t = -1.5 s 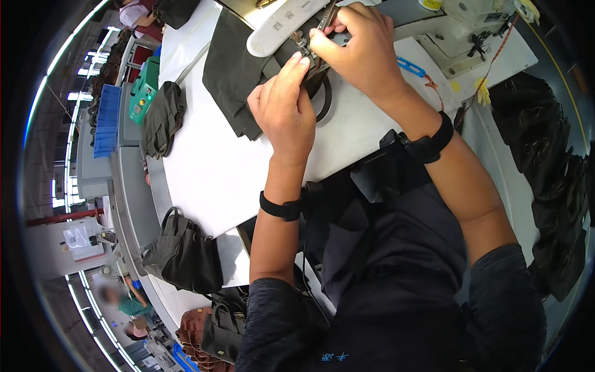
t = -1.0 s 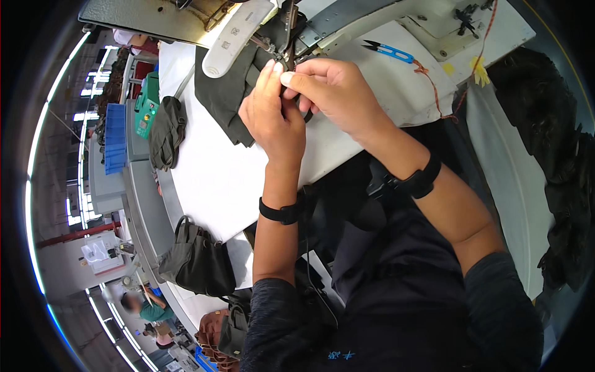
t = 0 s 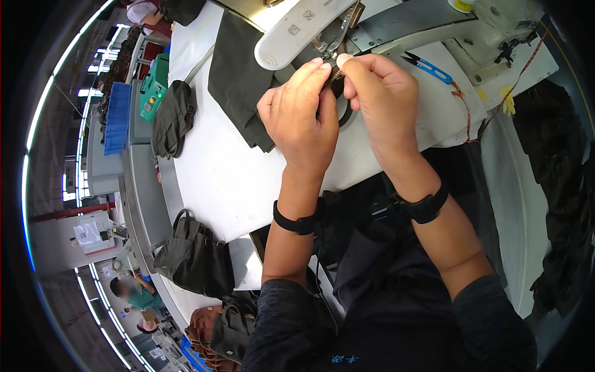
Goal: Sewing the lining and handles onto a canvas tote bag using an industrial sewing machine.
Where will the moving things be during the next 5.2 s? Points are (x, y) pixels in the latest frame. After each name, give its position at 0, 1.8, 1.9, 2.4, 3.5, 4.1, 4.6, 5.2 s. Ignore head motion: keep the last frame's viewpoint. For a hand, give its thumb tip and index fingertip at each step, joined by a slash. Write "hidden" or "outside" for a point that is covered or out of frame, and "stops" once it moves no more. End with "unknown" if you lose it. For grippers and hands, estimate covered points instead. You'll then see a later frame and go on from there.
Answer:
olive canvas tote bag: (246, 84) hidden (244, 79) (243, 85) (285, 105) (325, 170) (325, 176) (319, 167)
right hand: (343, 58)/(341, 74) (335, 35)/(355, 54) (337, 35)/(354, 54) (335, 41)/(349, 54) (340, 35)/(355, 54) (349, 34)/(350, 46) (358, 88)/(335, 99) (342, 77)/(344, 99)

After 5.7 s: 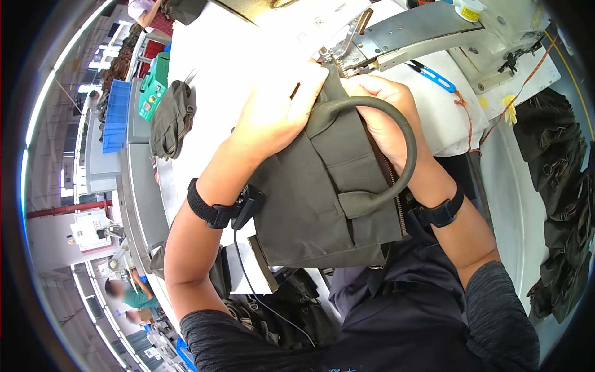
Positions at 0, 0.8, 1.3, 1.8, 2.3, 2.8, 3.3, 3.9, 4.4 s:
olive canvas tote bag: (324, 177) (327, 181) (327, 179) (324, 179) (322, 173) (323, 176) (341, 183) (323, 180) (322, 181)
left hand: (314, 80)/(319, 71) (330, 86)/(326, 73) (331, 80)/(317, 80) (321, 92)/(327, 78) (333, 77)/(326, 64) (304, 71)/(297, 58) (334, 217)/(322, 188) (377, 203)/(387, 207) (379, 206)/(385, 211)
right hand: (340, 90)/(343, 105) (343, 94)/(343, 101) (345, 99)/(344, 99) (351, 97)/(341, 99) (352, 91)/(342, 90) (355, 129)/(346, 125) (390, 178)/(391, 185) (394, 181)/(395, 204) (396, 188)/(401, 218)

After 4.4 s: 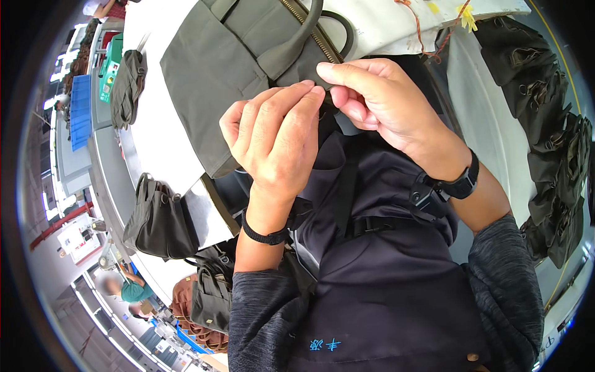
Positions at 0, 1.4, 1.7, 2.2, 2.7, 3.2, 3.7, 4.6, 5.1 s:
olive canvas tote bag: (237, 70) (251, 67) (221, 34) (225, 37) (221, 30) (211, 25) (199, 31) (187, 28) (208, 31)
left hand: (312, 95)/(315, 93) (186, 92)/(178, 79) (280, 64)/(270, 18) (308, 62)/(271, 15) (296, 37)/outside (283, 21)/outside (275, 7)/outside (249, 0)/outside (280, 27)/outside
right hand: (323, 66)/(338, 102) (312, 72)/(324, 95) (313, 70)/(299, 89) (323, 81)/(327, 108) (317, 57)/(318, 84) (302, 37)/(299, 61) (290, 17)/(278, 34) outside/(276, 15) outside/(274, 6)

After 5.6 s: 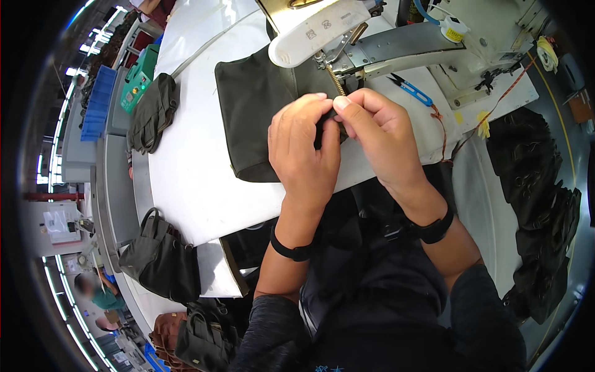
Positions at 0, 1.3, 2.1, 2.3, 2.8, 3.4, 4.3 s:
olive canvas tote bag: (265, 107) (247, 91) (241, 94) stops
left hand: (329, 116)/(326, 102) (314, 80)/(315, 72) (310, 75)/(314, 68) (310, 75)/(313, 69) (309, 76)/(312, 69) (311, 77)/(313, 70) (305, 74)/(309, 62)
right hand: (338, 99)/(336, 116) (332, 78)/(325, 87) (328, 49)/(333, 65) (331, 50)/(335, 65) (331, 51)/(335, 69) (333, 54)/(335, 69) (334, 52)/(333, 63)

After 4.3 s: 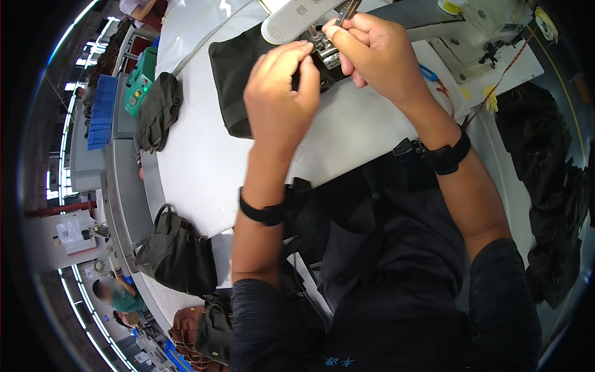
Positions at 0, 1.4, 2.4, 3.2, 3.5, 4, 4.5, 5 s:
olive canvas tote bag: (242, 79) (318, 149) (317, 142) (326, 130) (328, 132) (330, 130) (330, 129) (338, 135)
left hand: (305, 55)/(307, 44) (314, 64)/(307, 71) (320, 71)/(318, 61) (325, 62)/(314, 51) (303, 70)/(310, 54) (323, 63)/(295, 66) (297, 69)/(319, 43) (314, 66)/(300, 69)
right hand: (332, 32)/(332, 43) (360, 77)/(336, 74) (351, 70)/(330, 68) (349, 49)/(348, 36) (345, 41)/(353, 40) (342, 38)/(354, 37) (341, 35)/(348, 37) (341, 33)/(343, 31)

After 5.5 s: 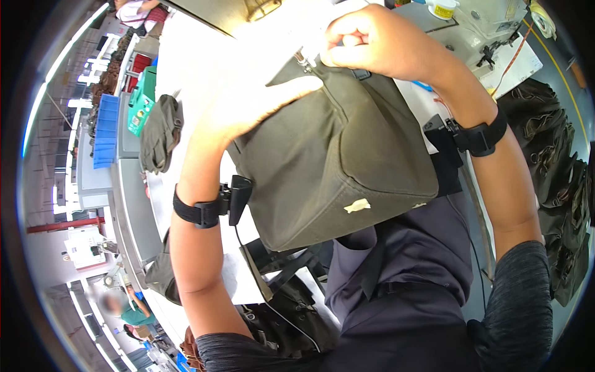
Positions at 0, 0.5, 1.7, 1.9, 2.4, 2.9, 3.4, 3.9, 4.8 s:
olive canvas tote bag: (333, 153) (328, 152) (250, 123) (247, 118) (248, 124) (247, 121) (240, 118) (254, 119) (243, 115)
metal swing-away sewing guide: (331, 42) (333, 40) (320, 41) (316, 44) (332, 32) stops
left hand: (309, 83)/(293, 53) (304, 88)/(300, 42) (328, 146)/(311, 85) (324, 143)/(311, 83) (332, 147)/(312, 89) (325, 125)/(310, 94) (316, 101)/(300, 83) (316, 98)/(303, 95) (301, 79)/(293, 77)
right hand: (329, 57)/(335, 55) (331, 59)/(335, 54) (324, 51)/(337, 109) (316, 50)/(333, 107) (335, 92)/(319, 103) (336, 94)/(314, 87) (338, 94)/(318, 93) (335, 112)/(332, 115) (324, 91)/(323, 99)

